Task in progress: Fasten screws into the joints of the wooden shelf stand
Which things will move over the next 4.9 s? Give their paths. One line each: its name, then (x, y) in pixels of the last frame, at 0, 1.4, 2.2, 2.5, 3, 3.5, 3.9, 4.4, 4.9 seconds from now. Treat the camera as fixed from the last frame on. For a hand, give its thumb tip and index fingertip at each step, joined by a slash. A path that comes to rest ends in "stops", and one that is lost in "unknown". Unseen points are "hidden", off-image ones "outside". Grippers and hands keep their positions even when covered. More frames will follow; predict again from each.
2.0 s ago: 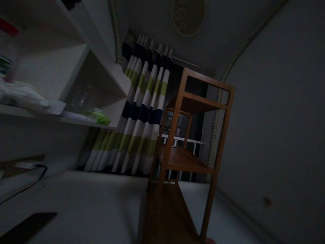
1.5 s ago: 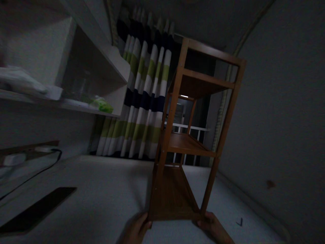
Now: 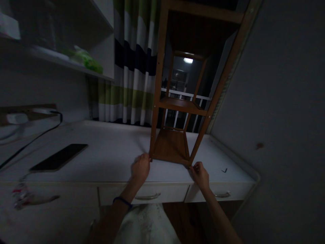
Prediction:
left hand: (148, 159)/(148, 160) (149, 161)/(149, 163) (149, 160)/(148, 162) (151, 161)/(148, 160) (151, 160)/(148, 161) (149, 160)/(148, 161) (150, 160)/(148, 162) (179, 176)/(179, 178) (190, 177)/(192, 174)
right hand: (191, 167)/(193, 166) (190, 170)/(190, 168) (191, 169)/(190, 168) (189, 169)/(191, 167) (190, 170)/(191, 170) (195, 169)/(197, 171) (206, 168)/(206, 169) (189, 183)/(187, 173) (205, 172)/(202, 171)

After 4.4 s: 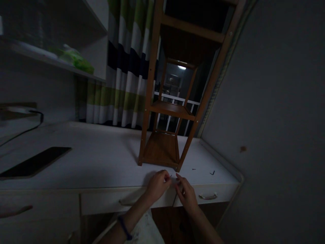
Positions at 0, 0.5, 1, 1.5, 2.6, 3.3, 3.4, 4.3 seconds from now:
left hand: (168, 180)/(169, 181) (179, 179)/(182, 177) (139, 136)/(141, 131) (148, 115)/(146, 109) (148, 109)/(148, 108) stops
right hand: (178, 186)/(176, 176) (194, 175)/(191, 174) (195, 169)/(195, 164) (196, 132)/(197, 126) (197, 121)/(200, 122) (198, 129)/(198, 131) (198, 128)/(198, 130) (159, 219)/(158, 206)

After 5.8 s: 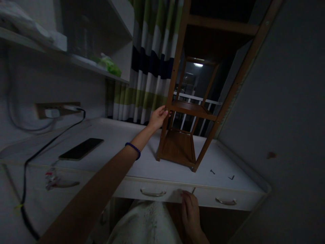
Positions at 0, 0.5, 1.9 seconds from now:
right hand: (184, 201)/(181, 194) (171, 111)/(170, 109) (166, 110)/(165, 110)

